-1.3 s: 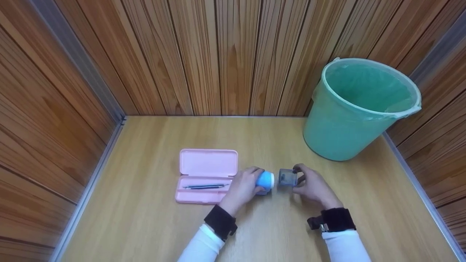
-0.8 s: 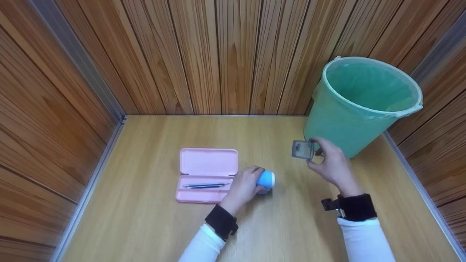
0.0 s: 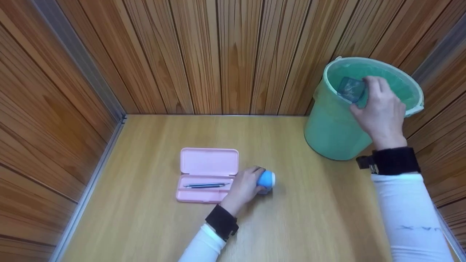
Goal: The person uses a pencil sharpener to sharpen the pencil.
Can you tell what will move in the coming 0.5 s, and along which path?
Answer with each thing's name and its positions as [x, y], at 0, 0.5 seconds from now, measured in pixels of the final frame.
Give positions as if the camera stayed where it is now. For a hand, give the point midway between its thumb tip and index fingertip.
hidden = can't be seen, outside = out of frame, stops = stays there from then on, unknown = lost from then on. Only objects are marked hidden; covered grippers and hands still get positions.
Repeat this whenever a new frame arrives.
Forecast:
right hand: [362, 92] [370, 86]

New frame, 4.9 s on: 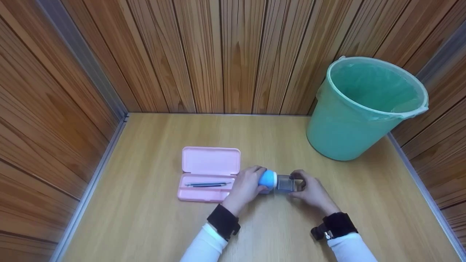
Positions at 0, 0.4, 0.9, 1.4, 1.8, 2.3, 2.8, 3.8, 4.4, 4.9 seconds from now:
blue pencil sharpener: hidden [267, 181] [267, 181] [267, 181] [267, 181] [267, 181] [268, 181] [267, 181] [265, 181] [265, 171]

